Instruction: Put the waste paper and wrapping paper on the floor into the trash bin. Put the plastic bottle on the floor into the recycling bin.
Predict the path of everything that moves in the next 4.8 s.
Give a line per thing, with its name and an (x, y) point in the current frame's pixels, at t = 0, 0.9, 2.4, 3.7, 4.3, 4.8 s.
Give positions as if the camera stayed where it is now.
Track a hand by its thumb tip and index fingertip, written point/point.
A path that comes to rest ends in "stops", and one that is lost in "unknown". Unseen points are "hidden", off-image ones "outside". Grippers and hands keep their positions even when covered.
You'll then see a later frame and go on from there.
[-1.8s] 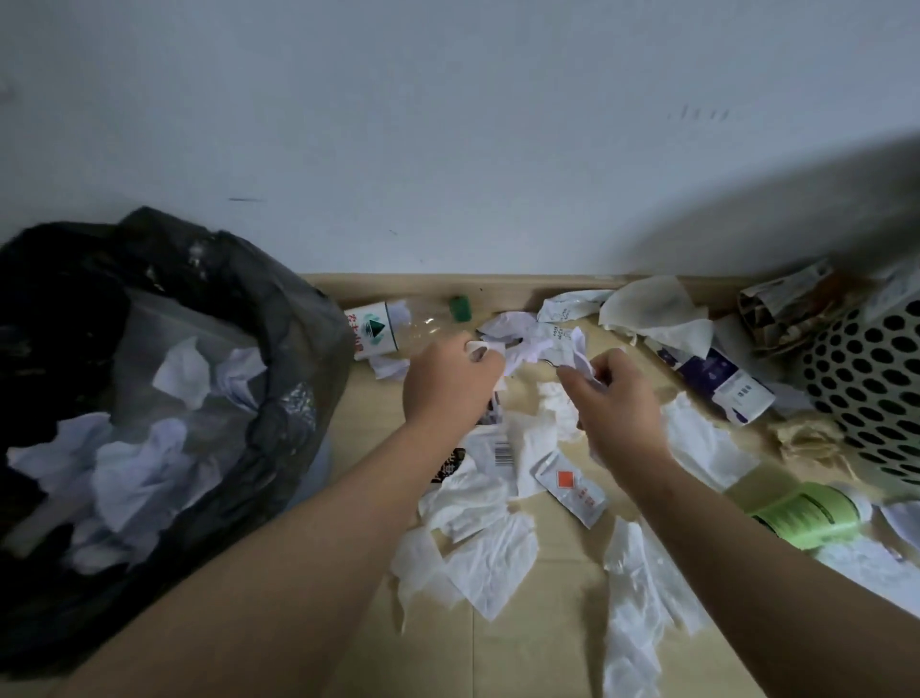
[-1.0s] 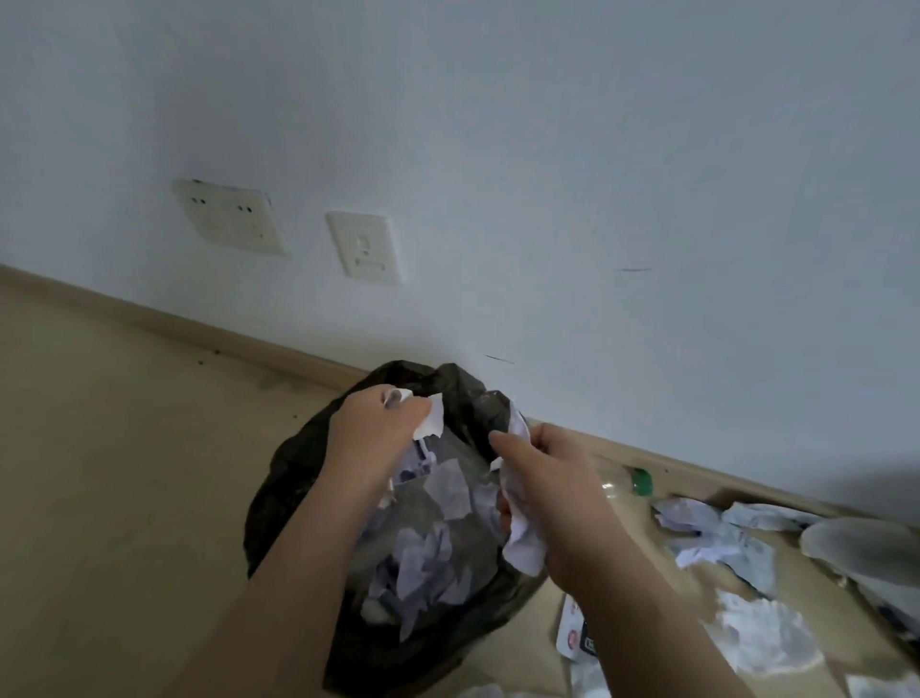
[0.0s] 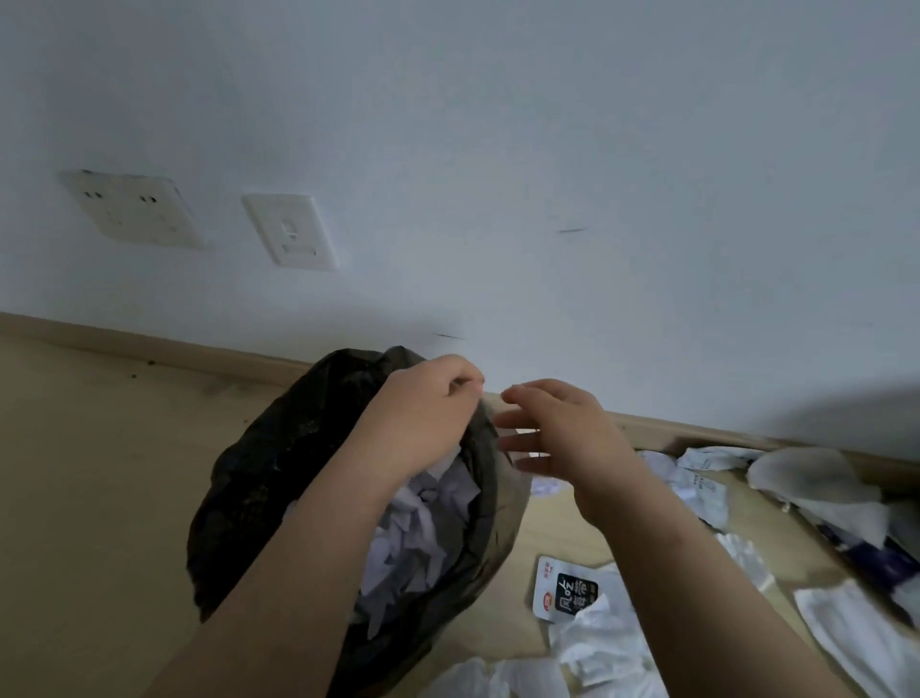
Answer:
clear water bottle with green cap: (559, 448) (560, 451) (683, 544) (636, 522) (752, 458) outside
lime green drink bottle: outside outside outside (776, 613) (846, 489) outside
left hand: (475, 372)/(492, 377) (614, 465)/(615, 444) (753, 575)/(750, 549) (702, 556)/(705, 532) (767, 426)/(713, 386) outside
right hand: (508, 388)/(495, 401) (744, 595)/(730, 578) outside (795, 692)/(810, 625) (872, 447)/(905, 437) outside

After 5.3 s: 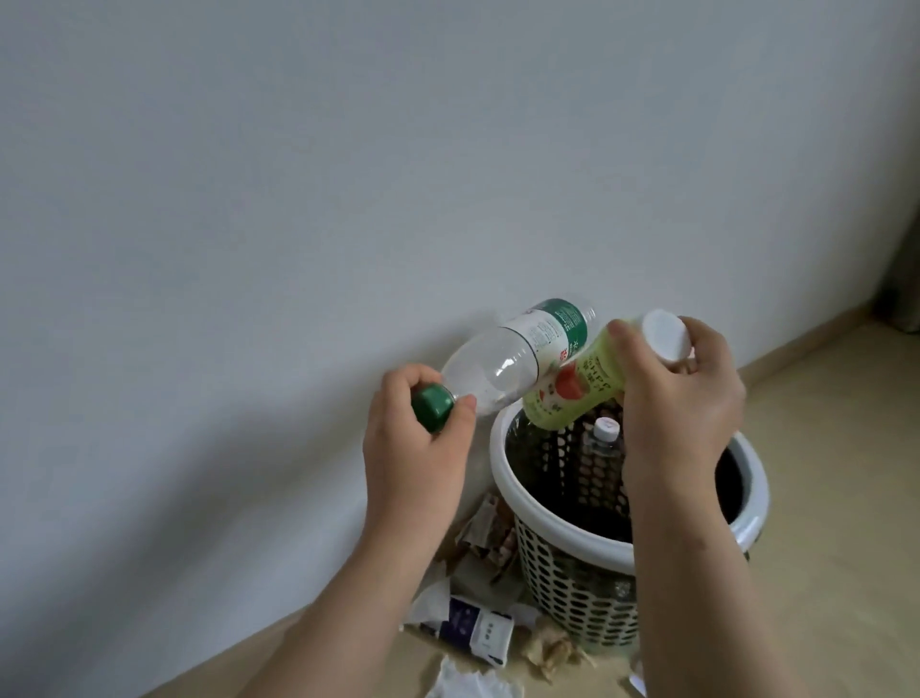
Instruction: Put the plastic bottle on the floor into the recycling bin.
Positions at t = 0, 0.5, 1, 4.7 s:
clear water bottle with green cap: (510, 357) (612, 422) (576, 491) (597, 452)
lime green drink bottle: (592, 377) (708, 463) (714, 454) (735, 464)
left hand: (471, 392)/(450, 378) (581, 409)/(581, 388) (566, 467)/(574, 441) (598, 565)/(579, 555)
right hand: (613, 319)/(643, 321) (655, 413)/(673, 421) (647, 412)/(670, 414) (670, 441)/(685, 430)

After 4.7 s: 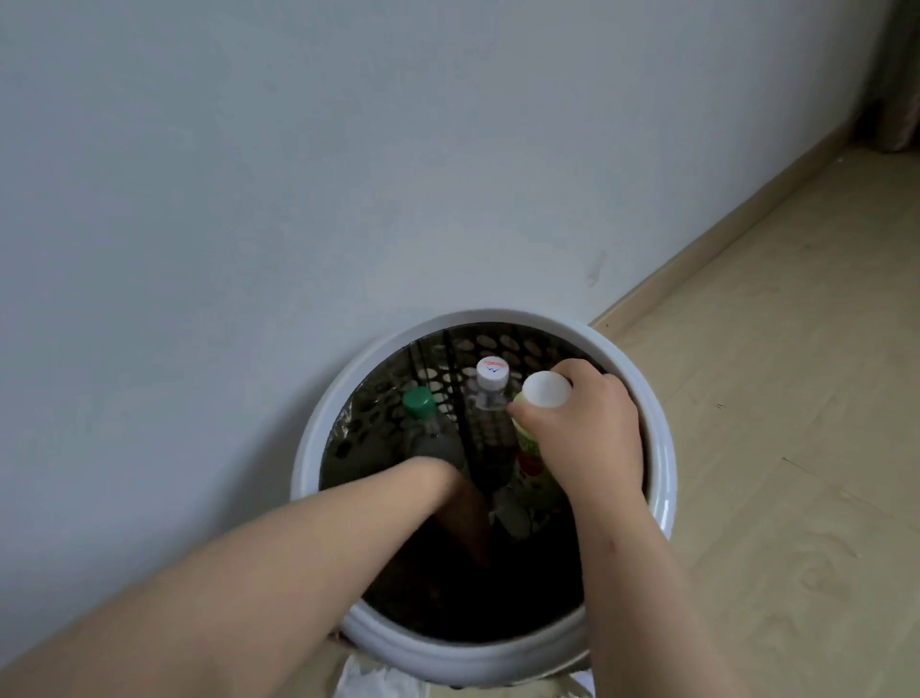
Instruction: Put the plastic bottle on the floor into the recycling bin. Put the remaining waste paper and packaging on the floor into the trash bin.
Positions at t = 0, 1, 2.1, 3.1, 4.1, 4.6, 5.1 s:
lime green drink bottle: (533, 446) (486, 569) (486, 569) hidden hidden hidden hidden
clear bottle with white cap: (490, 403) (490, 403) (502, 385) (387, 488) hidden hidden hidden
bottle with red cap: hidden (482, 480) (491, 459) (491, 459) hidden hidden hidden
left hand: (472, 550)/(463, 533) (476, 471)/(496, 445) (445, 434)/(456, 421) (125, 681)/(137, 667) outside outside outside
right hand: (517, 394)/(543, 371) (507, 496)/(522, 463) (513, 402)/(503, 387) (142, 600)/(146, 610) outside outside outside

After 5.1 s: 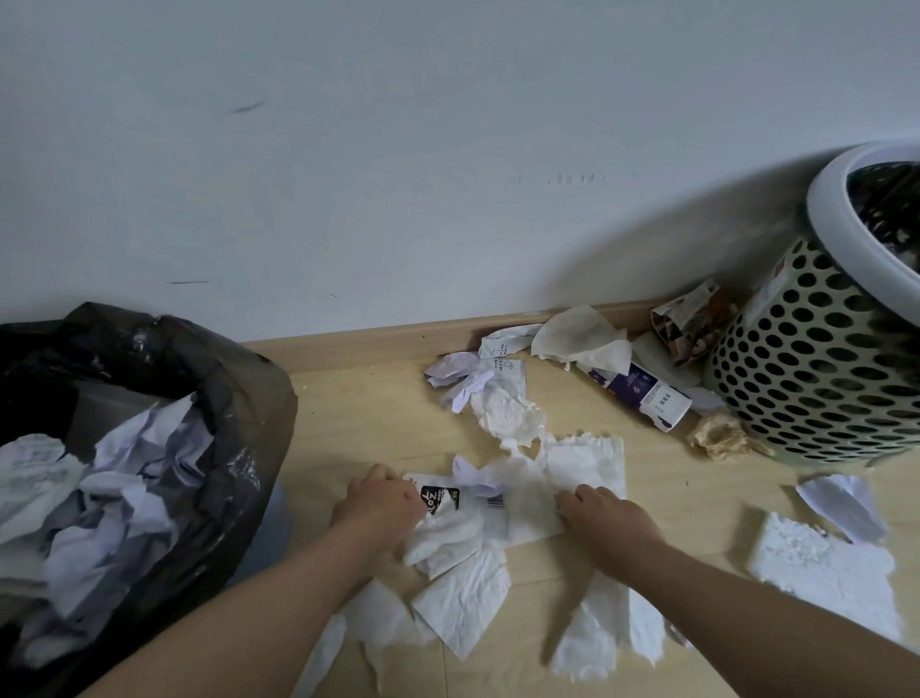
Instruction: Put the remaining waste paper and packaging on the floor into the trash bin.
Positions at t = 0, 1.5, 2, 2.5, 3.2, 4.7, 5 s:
snack wrapper with black label: (437, 498) (449, 295) (319, 264) outside outside stops
small sachet with red mark: hidden (465, 344) (349, 311) outside hidden hidden hidden
white tissue sheet: (526, 498) (484, 457) (392, 439) (149, 382) (210, 383) (205, 400) (186, 428)
left hand: (407, 496)/(418, 502) (452, 339)/(456, 343) (333, 321)/(337, 311) outside (171, 351)/(176, 308) (188, 366)/(179, 340) (166, 410)/(145, 426)
right hand: (579, 511)/(561, 495) (474, 329)/(466, 338) (349, 319)/(361, 305) (167, 320)/(156, 308) (243, 356)/(234, 353) (386, 408)/(374, 417) (333, 436)/(324, 447)

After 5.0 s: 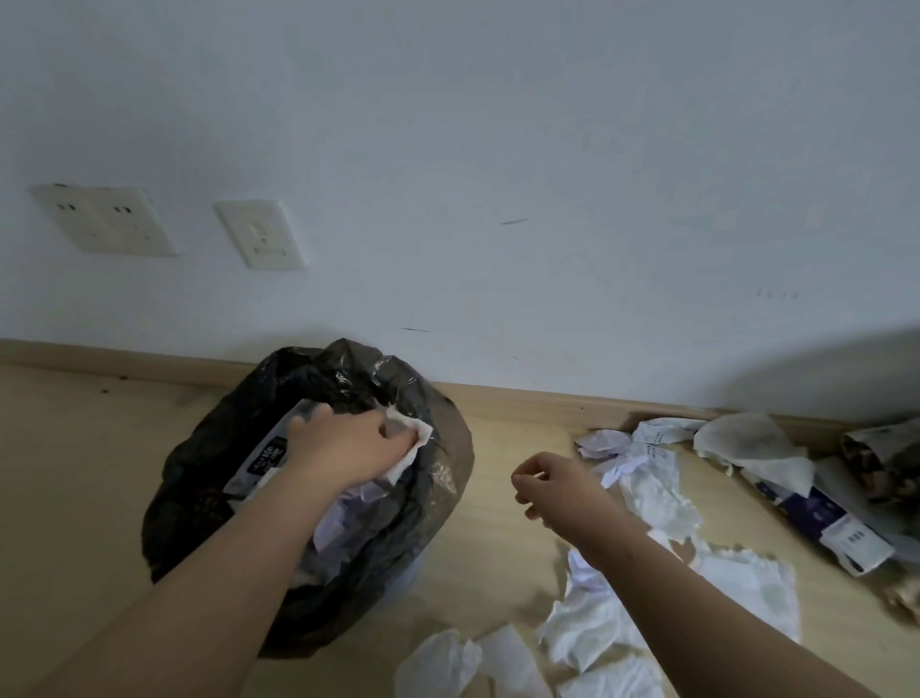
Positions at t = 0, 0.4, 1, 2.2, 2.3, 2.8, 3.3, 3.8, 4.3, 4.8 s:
white tissue sheet: (404, 440) (379, 437) stops
small lavender paper scrap: (582, 570) (582, 570) (582, 570) (701, 602) (701, 588) (667, 557) (636, 529) hidden hidden hidden
left hand: (408, 423)/(381, 431) (508, 391)/(521, 381) (462, 643)/(481, 608) (680, 595)/(680, 596) (681, 590)/(678, 584) (690, 595)/(655, 566) (647, 540)/(649, 534) (698, 589)/(730, 597) outside/(822, 697) outside
right hand: (517, 477)/(510, 484) (519, 485)/(510, 490) outside/(567, 646) outside outside outside outside outside outside outside

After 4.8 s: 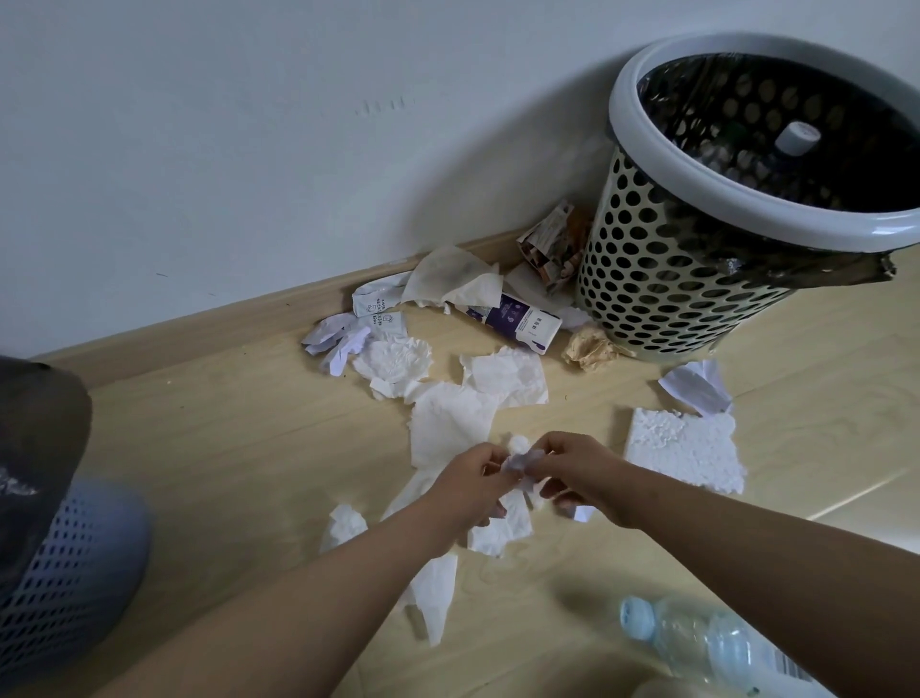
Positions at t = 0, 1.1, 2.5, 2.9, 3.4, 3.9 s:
folded lavender paper piece: (696, 386) (685, 382) (491, 456) (494, 462) (462, 448) (395, 417)
left hand: (527, 455)/(519, 469) (511, 450)/(520, 455) (473, 405)/(473, 431) (476, 412)/(475, 446) (455, 405)/(466, 426) (361, 391)/(368, 396)
right hand: (517, 471)/(528, 471) (718, 395)/(696, 382) (600, 431)/(597, 412) (614, 455)/(607, 461) (472, 434)/(456, 429) (414, 403)/(400, 402)

